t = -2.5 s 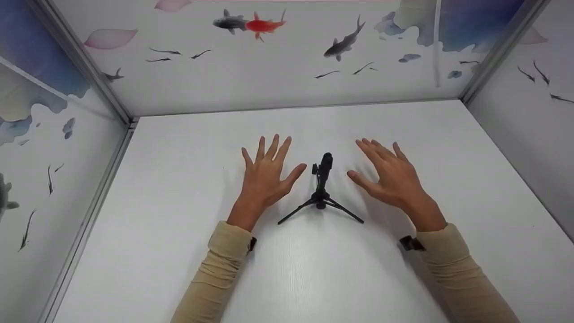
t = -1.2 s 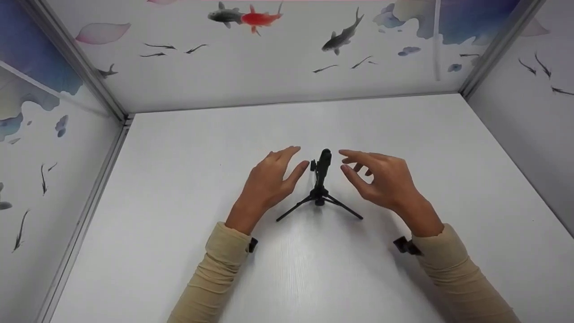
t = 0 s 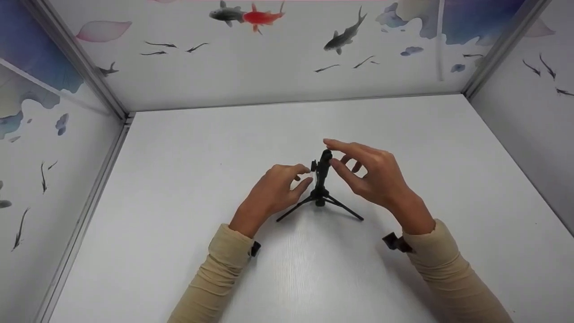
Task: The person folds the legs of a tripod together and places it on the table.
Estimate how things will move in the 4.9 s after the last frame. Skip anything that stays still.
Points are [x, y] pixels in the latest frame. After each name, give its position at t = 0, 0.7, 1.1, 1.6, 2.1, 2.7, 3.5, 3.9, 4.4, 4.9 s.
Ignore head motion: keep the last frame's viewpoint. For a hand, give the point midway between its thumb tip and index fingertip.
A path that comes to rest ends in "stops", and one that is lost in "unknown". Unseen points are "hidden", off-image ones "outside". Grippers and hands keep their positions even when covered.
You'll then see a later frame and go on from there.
left hand: [315, 179] [318, 198] stops

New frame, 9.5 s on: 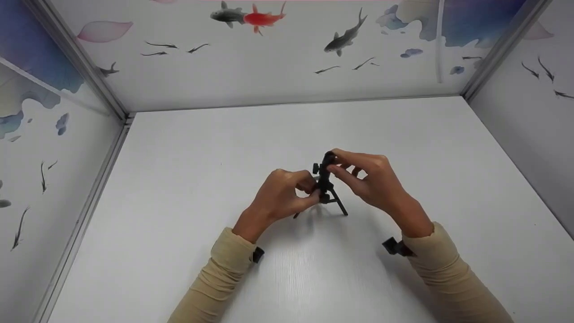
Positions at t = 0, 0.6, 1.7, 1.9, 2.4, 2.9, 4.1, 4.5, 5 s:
right hand: [333, 166] [333, 166] [332, 167] [333, 166] [333, 167] [334, 166] [337, 162] [340, 192] [331, 201]

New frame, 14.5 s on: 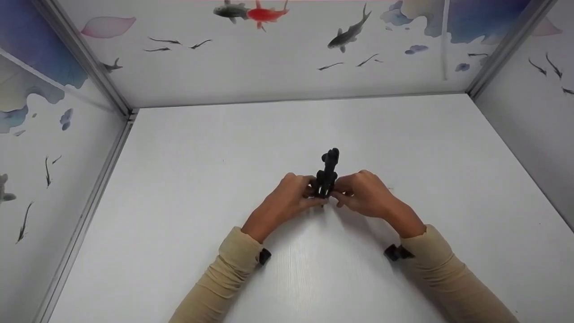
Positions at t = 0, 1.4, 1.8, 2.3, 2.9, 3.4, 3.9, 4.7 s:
small black tripod: [327, 175] [328, 176] [327, 177] [327, 178] [319, 176] [314, 177] [312, 183] [313, 192]
left hand: [329, 196] [329, 197] [331, 171] [333, 157] [317, 155] [300, 162] [290, 176] [285, 191]
right hand: [333, 195] [332, 197] [333, 197] [333, 198] [335, 195] [340, 191] stops

